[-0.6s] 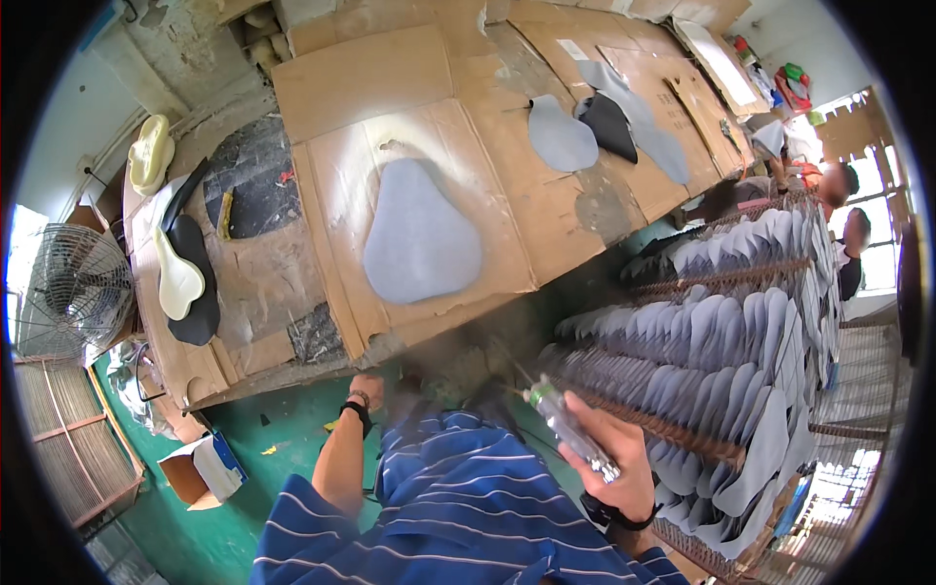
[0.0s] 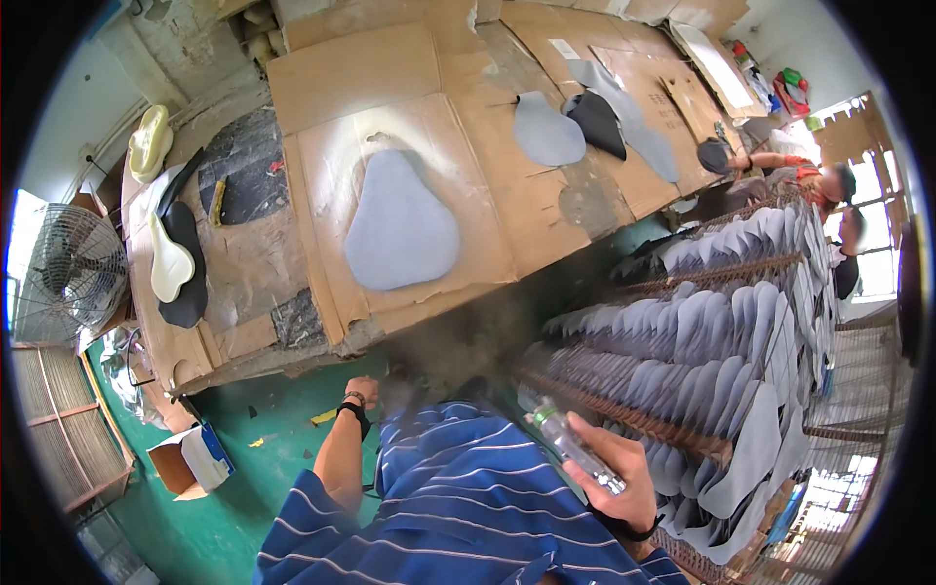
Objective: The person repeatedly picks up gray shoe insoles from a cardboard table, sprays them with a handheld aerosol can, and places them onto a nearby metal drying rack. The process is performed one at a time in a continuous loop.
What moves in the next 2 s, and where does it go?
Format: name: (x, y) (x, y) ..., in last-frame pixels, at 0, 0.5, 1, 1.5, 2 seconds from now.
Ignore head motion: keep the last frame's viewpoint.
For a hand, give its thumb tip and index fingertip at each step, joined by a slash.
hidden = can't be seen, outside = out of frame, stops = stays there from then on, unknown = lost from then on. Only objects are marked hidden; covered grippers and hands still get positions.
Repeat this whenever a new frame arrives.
silver spray gun with green collar: (576, 448) (538, 389) (555, 397) (557, 420) (588, 447)
right hand: (570, 469)/(575, 417) (532, 411)/(537, 359) (551, 412)/(559, 361) (552, 440)/(559, 385) (577, 467)/(586, 416)

